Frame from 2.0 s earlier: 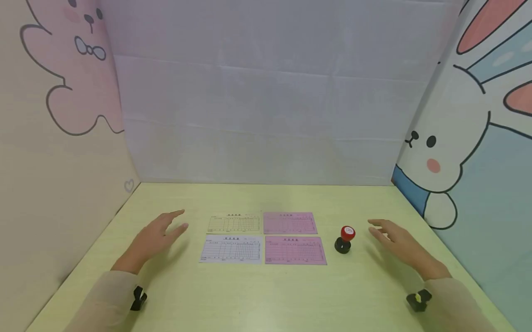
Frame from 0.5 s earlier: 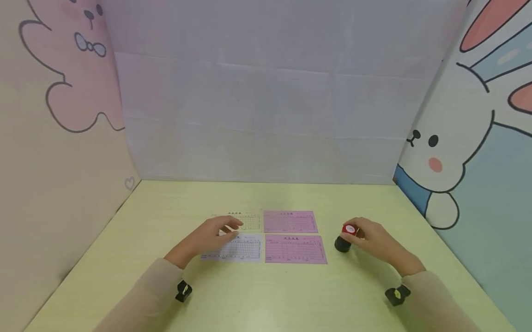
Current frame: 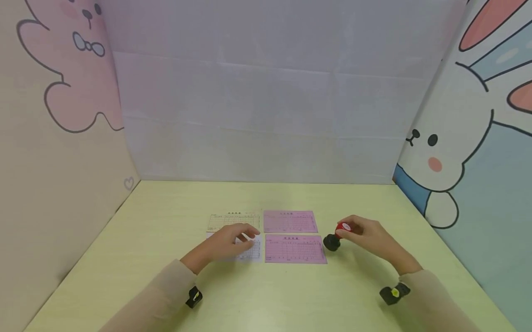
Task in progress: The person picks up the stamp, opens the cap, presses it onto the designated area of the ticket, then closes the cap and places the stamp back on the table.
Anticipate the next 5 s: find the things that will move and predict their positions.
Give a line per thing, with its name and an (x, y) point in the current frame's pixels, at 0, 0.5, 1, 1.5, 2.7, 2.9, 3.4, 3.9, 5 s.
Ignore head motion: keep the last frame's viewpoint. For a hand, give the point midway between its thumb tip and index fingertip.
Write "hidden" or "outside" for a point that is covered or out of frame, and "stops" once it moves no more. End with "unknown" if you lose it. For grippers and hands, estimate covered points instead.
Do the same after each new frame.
red-handled stamp with black base: (338, 235) (322, 237) (313, 237) (304, 238) (303, 235) (303, 235) (304, 235) (314, 234) (324, 231)
round black stamp cap: (329, 244) (310, 241) (297, 239) (289, 237) (287, 233) (287, 233) (285, 234) (268, 226) (278, 232)
left hand: (255, 239) (273, 239) (287, 237) (292, 236) (290, 235) (290, 235) (285, 233) (270, 227) (277, 231)
right hand: (337, 231) (327, 233) (317, 237) (309, 238) (307, 238) (307, 238) (309, 237) (318, 235) (326, 230)

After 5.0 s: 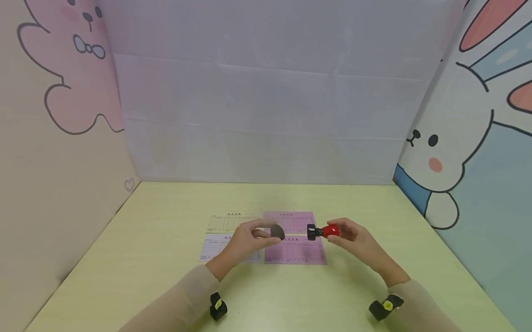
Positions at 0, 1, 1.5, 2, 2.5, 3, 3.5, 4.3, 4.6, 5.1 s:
red-handled stamp with black base: (323, 231) (346, 229) (352, 229) (357, 230) (357, 230) (358, 230) (357, 229) (345, 231) (341, 231) (337, 230)
round black stamp cap: (278, 232) (314, 247) (326, 245) (333, 250) (335, 252) stops
left hand: (276, 232) (315, 248) (328, 247) (335, 251) (335, 253) (336, 255) (332, 251) (301, 232) (283, 223) (246, 215)
right hand: (326, 231) (350, 227) (356, 226) (361, 227) (361, 227) (362, 227) (360, 227) (345, 227) (340, 226) (337, 226)

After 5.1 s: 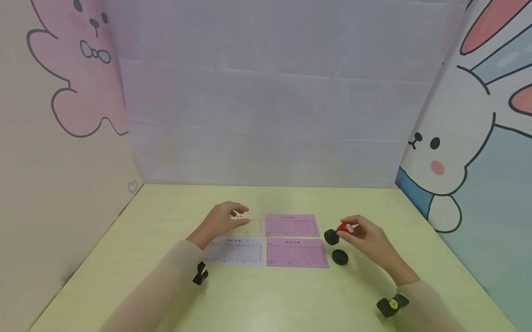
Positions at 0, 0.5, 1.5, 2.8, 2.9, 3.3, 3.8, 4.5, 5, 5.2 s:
red-handled stamp with black base: (339, 232) (335, 232) (305, 222) (261, 214) (259, 215) (254, 218) stops
left hand: (247, 216) (219, 214) (214, 221) stops
right hand: (338, 228) (333, 227) (304, 217) (256, 209) (254, 208) (247, 212) stops

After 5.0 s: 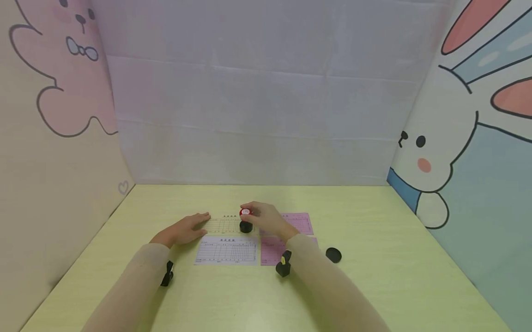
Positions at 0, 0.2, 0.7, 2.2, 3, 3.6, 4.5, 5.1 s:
red-handled stamp with black base: (246, 219) (246, 220) (246, 220) (245, 224) (245, 224) (245, 225) (248, 222) (259, 216)
right hand: (239, 212) (239, 212) (240, 214) (239, 216) (238, 217) (239, 217) (243, 211) (254, 207)

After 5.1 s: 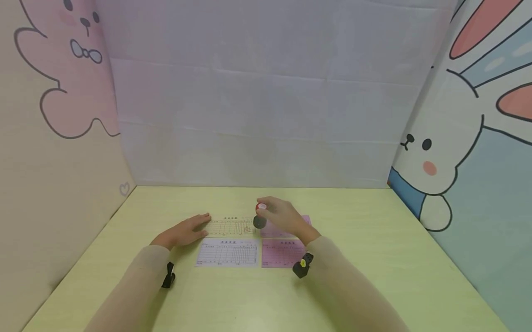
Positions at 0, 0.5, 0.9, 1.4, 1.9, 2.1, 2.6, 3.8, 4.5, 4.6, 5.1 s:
red-handled stamp with black base: (261, 215) (273, 214) (283, 211) (294, 211) (303, 214) (304, 216) (309, 217) (307, 223) stops
left hand: (208, 224) (212, 216) (237, 213) (258, 221) (263, 225) stops
right hand: (256, 205) (268, 205) (279, 202) (291, 202) (301, 205) (301, 206) (306, 208) (303, 215) stops

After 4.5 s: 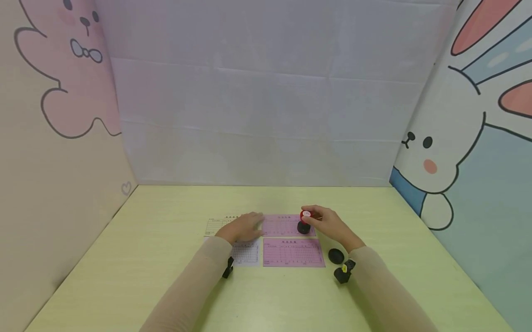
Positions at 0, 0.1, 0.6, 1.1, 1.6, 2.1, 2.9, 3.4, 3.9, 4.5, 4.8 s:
red-handled stamp with black base: (305, 221) (305, 221) (305, 221) (305, 222) (304, 222) (305, 222) (305, 222) (305, 220) (304, 221) (308, 213) (310, 210)
right hand: (301, 214) (301, 214) (301, 214) (300, 214) (301, 214) (301, 214) (301, 214) (301, 213) (300, 212) (306, 204) (308, 202)

